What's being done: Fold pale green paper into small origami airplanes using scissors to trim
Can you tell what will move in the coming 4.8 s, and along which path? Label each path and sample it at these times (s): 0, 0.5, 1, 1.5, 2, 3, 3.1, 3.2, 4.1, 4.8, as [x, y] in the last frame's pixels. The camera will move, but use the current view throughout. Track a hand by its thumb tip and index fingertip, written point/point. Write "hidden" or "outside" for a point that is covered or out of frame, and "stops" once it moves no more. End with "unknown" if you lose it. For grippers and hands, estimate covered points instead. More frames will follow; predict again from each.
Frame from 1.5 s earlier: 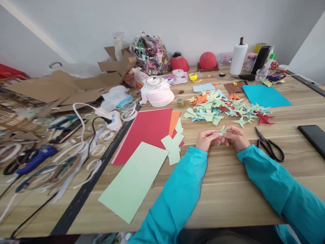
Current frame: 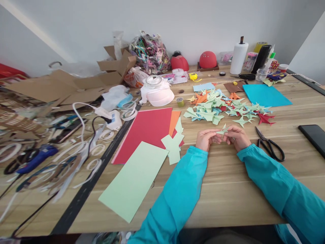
left hand: [217, 133]/[220, 131] [220, 134]/[220, 131] [218, 134]/[220, 131] [215, 133]/[219, 130] [224, 134]/[222, 134] [223, 134]/[222, 136] [223, 134]/[222, 137] [223, 134]/[222, 138] [222, 133]/[220, 135] [221, 131]/[219, 137]
right hand: [224, 133]/[227, 133] [225, 133]/[227, 132] [225, 133]/[225, 132] [225, 133]/[225, 131] [223, 136]/[223, 136] [222, 136]/[223, 134] [222, 135]/[223, 134] [222, 135]/[223, 134] [222, 133]/[222, 133] [221, 133]/[224, 139]

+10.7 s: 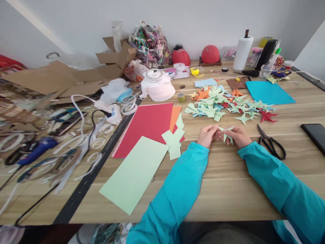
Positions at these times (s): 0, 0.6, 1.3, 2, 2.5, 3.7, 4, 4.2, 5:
left hand: [219, 125]/[220, 132] [220, 125]/[217, 131] [219, 124]/[217, 131] [223, 128]/[219, 134] [217, 123]/[218, 132] [223, 129]/[219, 133] [224, 130]/[219, 134] [222, 127]/[220, 134] [219, 124]/[219, 134]

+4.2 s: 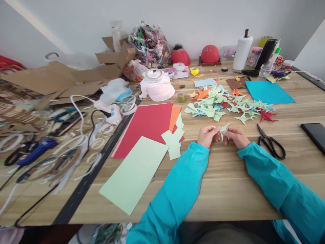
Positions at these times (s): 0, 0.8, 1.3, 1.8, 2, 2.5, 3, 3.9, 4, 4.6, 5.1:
left hand: [222, 127]/[220, 134] [219, 124]/[219, 133] [214, 121]/[214, 129] [221, 127]/[218, 132] [223, 129]/[222, 131] [224, 131]/[222, 133] [224, 131]/[222, 134] [224, 132]/[222, 136] [225, 132]/[223, 136] stops
right hand: [221, 132]/[224, 137] [221, 134]/[221, 138] [222, 131]/[222, 136] [222, 132]/[221, 133] [222, 131]/[224, 135] [223, 130]/[224, 138] [223, 131]/[225, 140] [221, 131]/[228, 142] [221, 132]/[228, 142] [224, 128]/[228, 141] [220, 136]/[228, 144]

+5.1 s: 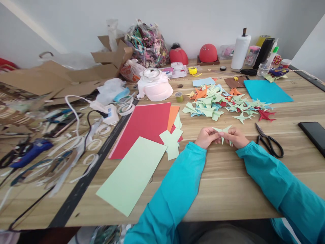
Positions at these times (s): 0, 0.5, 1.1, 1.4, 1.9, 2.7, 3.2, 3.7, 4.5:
pale green origami airplane: [223, 132] [223, 132] [222, 131] [222, 131] [219, 127] [221, 129] stops
left hand: [224, 134]/[221, 137] [224, 133]/[221, 135] [223, 132]/[220, 135] [223, 132]/[220, 136] [218, 128]/[214, 132] [220, 129]/[216, 133] stops
right hand: [218, 136]/[226, 143] [217, 134]/[227, 144] [218, 132]/[226, 143] [218, 132]/[225, 144] [231, 119]/[238, 135] [233, 118]/[237, 132] [228, 123]/[232, 136] [225, 126]/[230, 137] [226, 125]/[229, 134]

